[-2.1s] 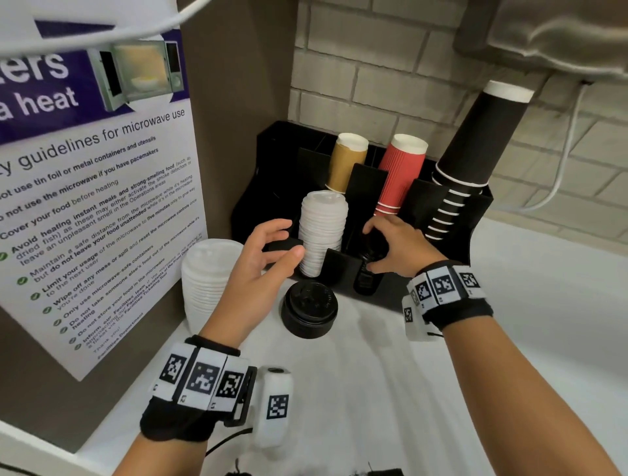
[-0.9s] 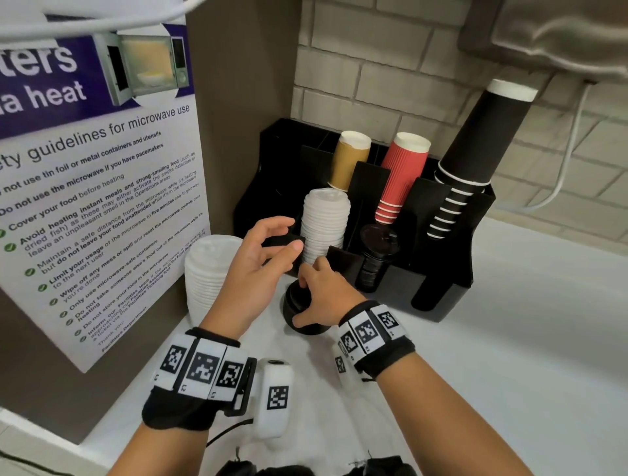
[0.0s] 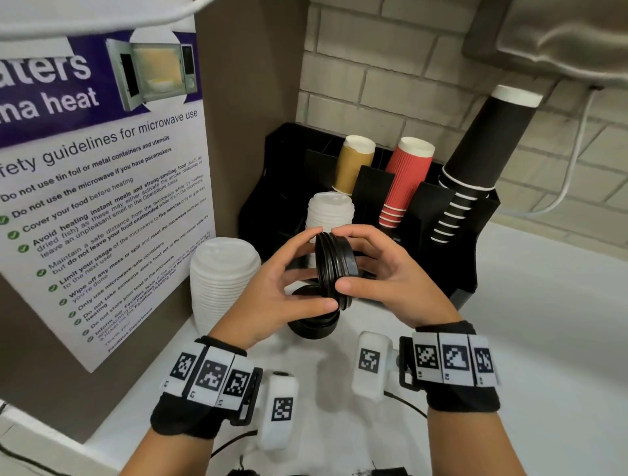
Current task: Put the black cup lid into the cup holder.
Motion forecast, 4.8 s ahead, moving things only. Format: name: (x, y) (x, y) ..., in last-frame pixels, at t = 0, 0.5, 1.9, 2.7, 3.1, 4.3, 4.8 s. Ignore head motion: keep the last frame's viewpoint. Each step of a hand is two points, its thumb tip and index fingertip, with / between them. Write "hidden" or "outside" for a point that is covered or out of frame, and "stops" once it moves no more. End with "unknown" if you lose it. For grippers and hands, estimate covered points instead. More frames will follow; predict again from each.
black cup lids: (335, 268) (330, 262) (374, 250) (389, 240) stops
black cup lids: (314, 319) (314, 319) (314, 319) (314, 319) (297, 310) (333, 267) (343, 255)
left hand: (335, 307)/(323, 227) (338, 305)/(320, 226) (313, 265)/(312, 236) (315, 259)/(309, 231) (309, 261)/(308, 233) (344, 304)/(321, 229) (341, 295)/(312, 221)
right hand: (336, 284)/(333, 233) (326, 287)/(331, 234) (371, 269)/(368, 221) (329, 277)/(326, 248) (288, 333)/(293, 287) (325, 279)/(324, 235) (327, 267)/(340, 225)

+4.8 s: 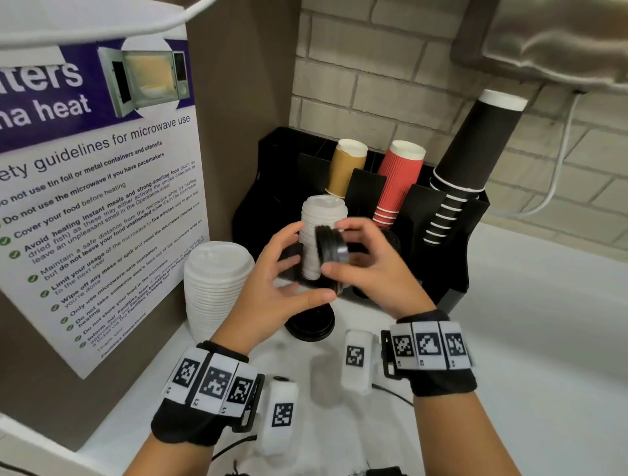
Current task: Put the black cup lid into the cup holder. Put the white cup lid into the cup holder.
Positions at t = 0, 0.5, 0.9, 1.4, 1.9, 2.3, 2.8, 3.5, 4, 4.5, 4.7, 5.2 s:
black cup lids: (332, 256) (379, 233) (379, 233) (372, 241) (368, 243) (367, 239) (367, 239) (367, 239) hidden hidden hidden hidden
black cup lid: (310, 323) (310, 323) (310, 323) (310, 323) (310, 323) (310, 323) (297, 319) (398, 219) (378, 234) stops
tall stack of white lids: (215, 285) (215, 285) (215, 285) (215, 285) (215, 285) (215, 285) (215, 285) (215, 285) (215, 285) (215, 285) (228, 288) (274, 292)
left hand: (335, 296)/(305, 224) (305, 263)/(302, 236) (305, 257)/(305, 237) (308, 259)/(308, 239) (309, 258)/(311, 239) (311, 253)/(309, 236) (306, 262)/(306, 242) (297, 252)/(295, 228) (293, 254)/(293, 230) (236, 229)/(246, 212) (224, 252)/(224, 224) (263, 277)/(270, 265)
right hand: (321, 269)/(333, 228) (369, 251)/(376, 216) (367, 248)/(373, 211) (371, 269)/(366, 216) (369, 264)/(362, 219) (350, 254)/(343, 207) (290, 343)/(286, 301) (385, 229)/(401, 200) (367, 257)/(368, 222) (318, 254)/(329, 217) (241, 317)/(253, 258) (268, 321)/(285, 260)

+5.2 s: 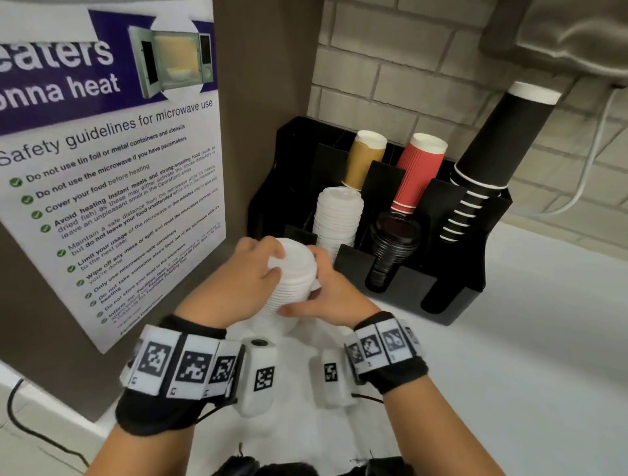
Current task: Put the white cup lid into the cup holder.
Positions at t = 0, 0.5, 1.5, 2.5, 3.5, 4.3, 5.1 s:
tall stack of white lids: (289, 280) (388, 295) (382, 310) stops
small bunch of white lids: hidden hidden (395, 249) (431, 223) (435, 292) hidden hidden
small bunch of white lids: hidden hidden hidden (392, 280) (392, 280) (380, 274) (402, 266)
left hand: (277, 266)/(285, 254) (376, 279)/(386, 268) (362, 274)/(349, 220) (366, 273)/(344, 204) (330, 246)/(331, 226) (339, 251)/(340, 231) (403, 308)/(378, 228)
right hand: (280, 309)/(299, 250) (369, 317)/(396, 264) (377, 270)/(392, 222) (420, 240)/(445, 189) (445, 268)/(434, 264) (362, 299)/(387, 261) (379, 273)/(391, 227)

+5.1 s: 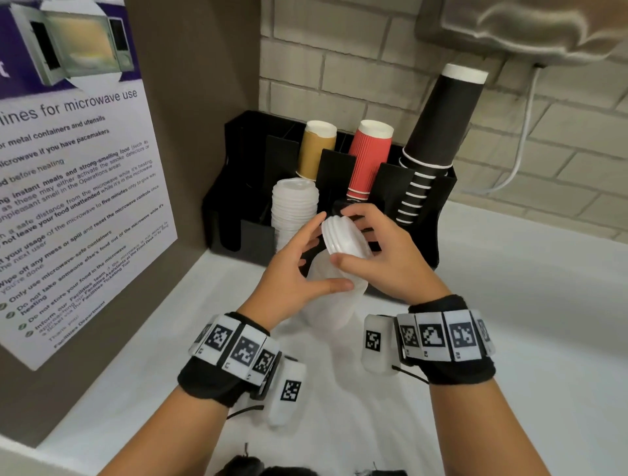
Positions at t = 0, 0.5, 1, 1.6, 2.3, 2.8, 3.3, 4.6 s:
small bunch of white lids: (346, 244) (353, 251) (419, 209) (391, 255) (394, 259) stops
small bunch of white lids: hidden hidden (341, 268) (341, 268) (341, 268) (329, 265) (338, 240) (410, 222)
left hand: (354, 287)/(328, 213) (360, 288)/(337, 214) (332, 240)/(317, 204) (299, 236)/(300, 216) (294, 237)/(294, 219) (286, 240)/(286, 222) (350, 281)/(330, 210) (293, 236)/(284, 204)
right hand: (330, 256)/(340, 210) (346, 272)/(348, 217) (402, 224)/(427, 183) (394, 283)/(393, 243) (342, 262)/(357, 247) (312, 283)/(340, 257) (331, 261)/(339, 210) (397, 243)/(422, 213)

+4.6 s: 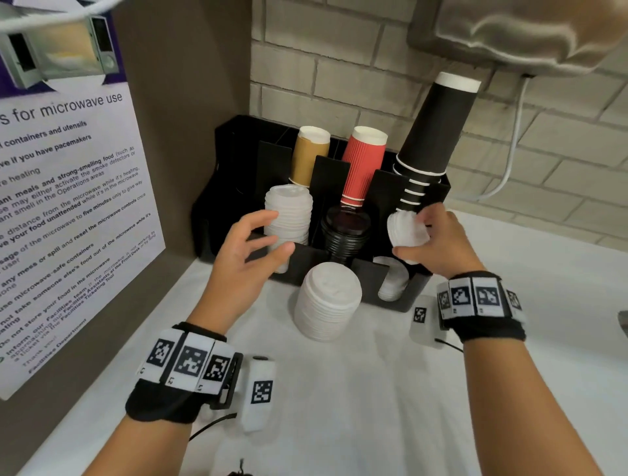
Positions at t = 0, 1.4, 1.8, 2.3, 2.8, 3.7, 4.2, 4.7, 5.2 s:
small bunch of white lids: (406, 231) (397, 268) (397, 268) (397, 268) (397, 268) (397, 268) hidden hidden hidden
small bunch of white lids: (333, 284) (320, 283) (323, 280) (338, 262) (339, 274) (415, 224) (389, 258) (389, 262) (400, 259)
left hand: (289, 247)/(279, 213) (282, 251)/(278, 226) (283, 253)/(279, 229) (344, 301)/(321, 220) (344, 312)/(329, 231) (291, 250)/(292, 231) (290, 249)/(292, 235) (295, 253)/(296, 238) (289, 257)/(292, 242)
right hand: (392, 251)/(417, 220) (304, 302)/(329, 262) (305, 302)/(330, 264) (327, 273)/(332, 228) (346, 271)/(340, 241) (401, 245)/(424, 211) (392, 284)/(386, 241) (391, 284)/(392, 251) (307, 312)/(329, 277)

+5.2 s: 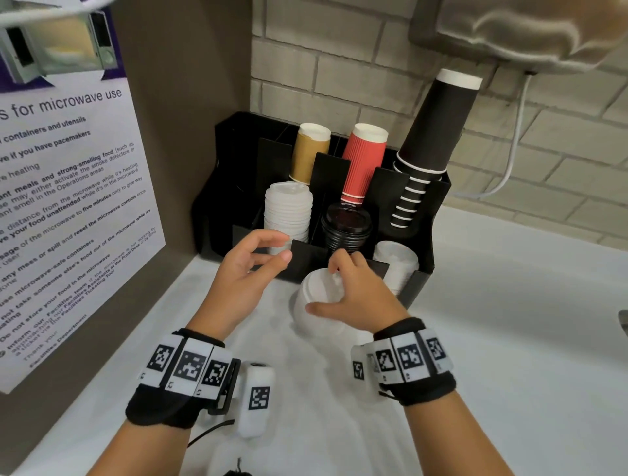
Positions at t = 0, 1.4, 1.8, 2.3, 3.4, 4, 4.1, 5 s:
small bunch of white lids: (321, 289) (336, 269) (363, 244) (396, 235) (390, 251) (397, 252) stops
small bunch of white lids: hidden hidden (325, 296) (325, 296) (325, 296) (311, 294) (310, 294) (325, 272)
left hand: (288, 254)/(291, 239) (339, 301)/(326, 226) (324, 280)/(311, 222) (292, 255)/(293, 232) (291, 255)/(292, 234) (289, 257)/(290, 237) (288, 257)/(289, 237) (341, 314)/(320, 232)
right hand: (306, 309)/(328, 274) (332, 285)/(338, 230) (355, 252)/(372, 209) (390, 256)/(396, 224) (394, 268)/(386, 238) (297, 314)/(320, 278) (297, 313)/(319, 276) (321, 287)/(327, 238)

